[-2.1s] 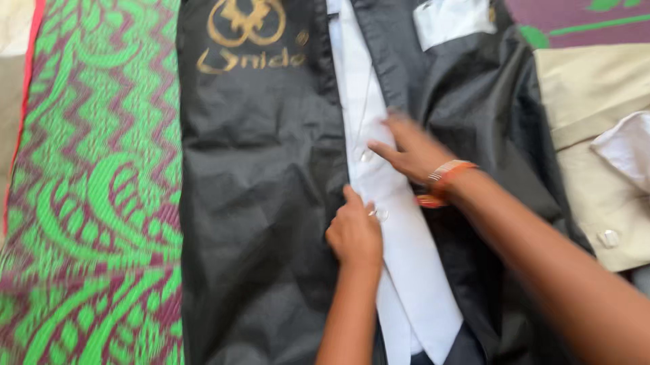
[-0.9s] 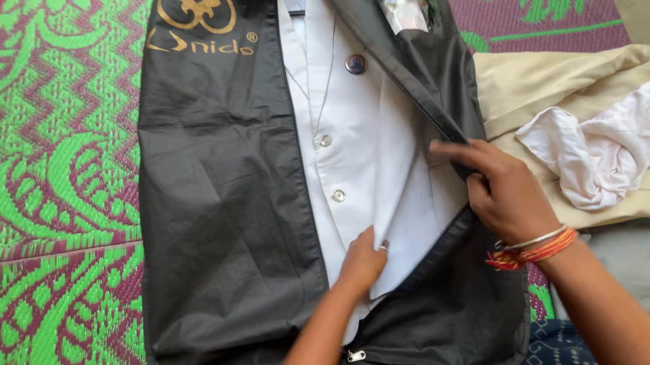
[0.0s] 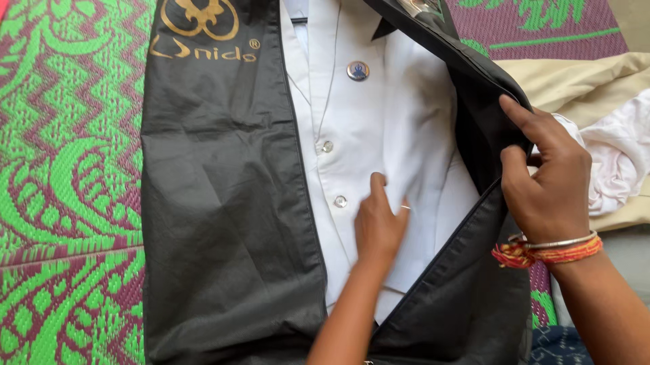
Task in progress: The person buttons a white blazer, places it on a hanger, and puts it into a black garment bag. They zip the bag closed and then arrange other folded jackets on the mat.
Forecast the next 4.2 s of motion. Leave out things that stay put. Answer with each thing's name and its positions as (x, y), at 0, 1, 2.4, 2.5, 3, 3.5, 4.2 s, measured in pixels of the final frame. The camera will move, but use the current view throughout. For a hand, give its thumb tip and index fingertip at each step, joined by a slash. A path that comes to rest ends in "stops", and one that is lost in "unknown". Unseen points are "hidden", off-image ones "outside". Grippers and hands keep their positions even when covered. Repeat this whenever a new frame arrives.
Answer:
black garment bag: (300, 182) (306, 188) (370, 187) (369, 186) (368, 176) (373, 178) (380, 150)
white blazer: (376, 162) (337, 173) (294, 182) (293, 184) (315, 180) (306, 172) (324, 177)
left hand: (408, 200)/(387, 189) (357, 258)/(326, 253) (220, 262)/(210, 254) (253, 258)/(240, 255) (297, 275)/(287, 263) (288, 255)/(269, 241) (296, 260)/(282, 256)
right hand: (517, 151)/(505, 103) (365, 227)/(367, 183) (312, 299)/(306, 248) (307, 315)/(285, 270) (342, 243)/(366, 206) (304, 168)/(309, 128) (312, 147)/(334, 119)

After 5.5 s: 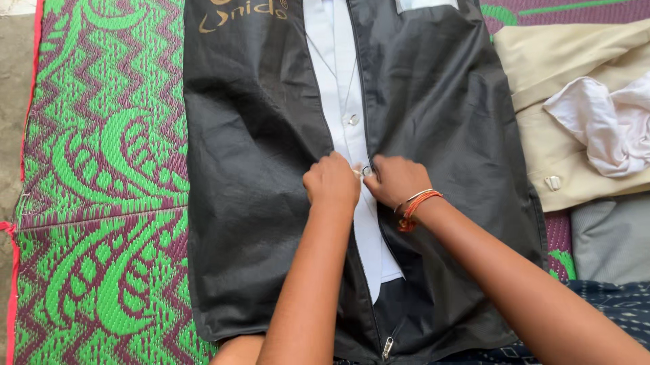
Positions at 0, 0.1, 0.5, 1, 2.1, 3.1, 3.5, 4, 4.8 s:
black garment bag: (371, 142) (373, 132) (373, 129) (366, 127) (368, 124) (370, 125) (369, 127) (364, 134) (357, 125)
left hand: (352, 176)/(336, 171) (352, 201)/(337, 196) (367, 177)/(353, 174) (348, 174)/(340, 177) (361, 228)/(363, 225) (381, 252)/(384, 244) (404, 259)/(374, 255) (377, 267)/(364, 259) (355, 193)/(342, 195)
right hand: (369, 175)/(384, 177) (372, 158)/(382, 162) (376, 155)/(381, 156) (364, 236)/(382, 230) (381, 214)/(386, 222) (385, 206)/(387, 205) (382, 213)/(382, 207) (373, 224)/(375, 223) (359, 151)/(367, 147)

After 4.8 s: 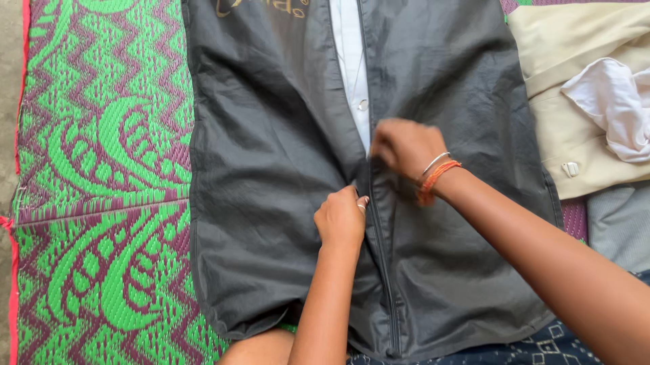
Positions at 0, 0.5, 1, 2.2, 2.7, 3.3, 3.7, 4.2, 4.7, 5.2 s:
black garment bag: (371, 122) (360, 122) (355, 107) (346, 68) (338, 64) (340, 64) (346, 68) (341, 64) (353, 62) (359, 103)
left hand: (368, 194)/(354, 197) (371, 152)/(357, 154) (362, 89)/(350, 92) outside (362, 1)/outside (361, 2)/outside (365, 4)/outside (363, 0)/outside (375, 22)/outside (373, 132)/(366, 111)
right hand: (373, 150)/(382, 146) (367, 94)/(376, 90) (366, 51)/(371, 48) outside outside outside outside outside outside (401, 75)/(367, 22)

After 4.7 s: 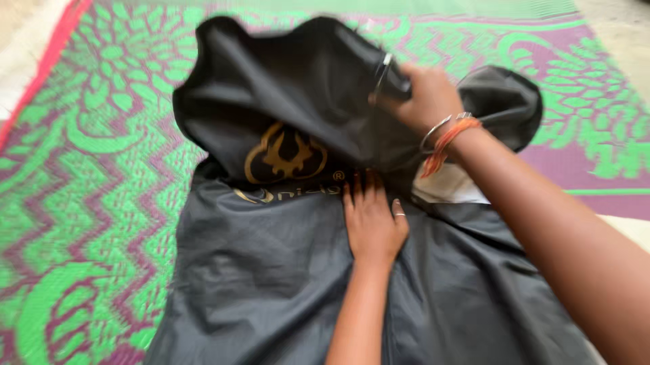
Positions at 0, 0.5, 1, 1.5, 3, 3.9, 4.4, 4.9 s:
black garment bag: (366, 228) (371, 296) outside outside (357, 335) (521, 329) stops
beige jacket: (630, 233) (630, 233) (630, 233) (630, 233) (630, 233) (630, 233) (645, 248) outside
left hand: (395, 203)/(373, 175) outside/(387, 335) outside outside outside/(307, 363) outside outside/(232, 349) (435, 349)/(391, 293)
right hand: (369, 101)/(389, 78) (445, 338)/(400, 278) outside outside (549, 355)/(558, 309) (594, 333)/(605, 319) outside/(630, 327) outside

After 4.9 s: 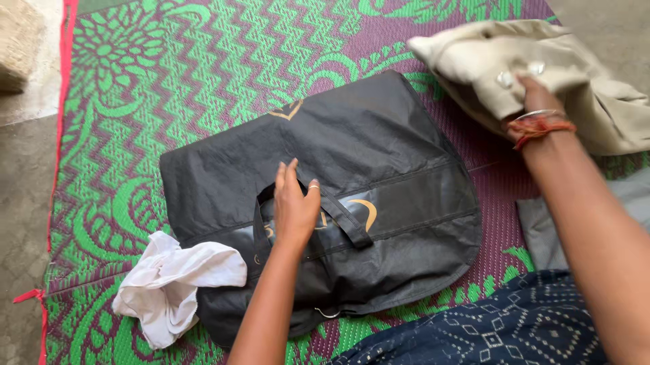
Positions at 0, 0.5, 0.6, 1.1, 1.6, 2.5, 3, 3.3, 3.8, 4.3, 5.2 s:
beige jacket: (538, 86) (270, 218) (269, 225) (238, 199) (240, 210) (250, 219) (244, 211) stops
grey jacket: (604, 223) (604, 223) (604, 223) (604, 223) (604, 223) (604, 223) (604, 223) (614, 195) (517, 135) (519, 143) (398, 124)
left hand: (315, 182)/(291, 160) (191, 236)/(226, 222) (201, 251)/(228, 239) (159, 197)/(125, 179) (172, 238)/(168, 233) (306, 222)/(282, 193) (392, 232)/(369, 174) (394, 230)/(372, 174) (396, 229)/(373, 174) (395, 227)/(371, 173) (341, 171)/(343, 170)
right hand: (523, 67)/(509, 67) (369, 247)/(360, 230) (361, 247)/(358, 229) (329, 159)/(326, 157) (305, 169)/(296, 140) (302, 220)/(291, 186) (522, 183)/(571, 171) (571, 193)/(587, 169) (440, 154)/(437, 129) (486, 188)/(482, 171) (381, 179)/(376, 150)

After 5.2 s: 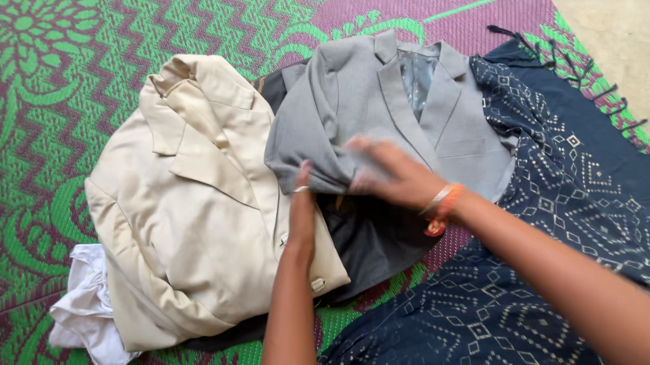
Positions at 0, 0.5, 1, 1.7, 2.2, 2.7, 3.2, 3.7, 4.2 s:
beige jacket: (198, 208) (198, 208) (198, 208) (198, 208) (198, 208) (198, 208) (198, 208) (207, 218) (216, 219)
grey jacket: (391, 122) (437, 133) (451, 130) (455, 141) (480, 118) (450, 125) (431, 141) stops
left hand: (317, 169)/(319, 163) (349, 178)/(327, 180) (351, 176)/(332, 184) (356, 184)/(326, 184) (400, 185)/(349, 180) (365, 201)/(331, 188) (230, 253)/(194, 232) (148, 278)/(116, 272) (171, 271)/(111, 254)
right hand: (364, 179)/(358, 142) (600, 141)/(629, 139) (601, 177)/(630, 158) (532, 157)/(578, 140) (465, 141)/(477, 100) (435, 170)/(456, 132) (330, 187)/(344, 166) (266, 189)/(290, 178) (314, 181)/(317, 154)

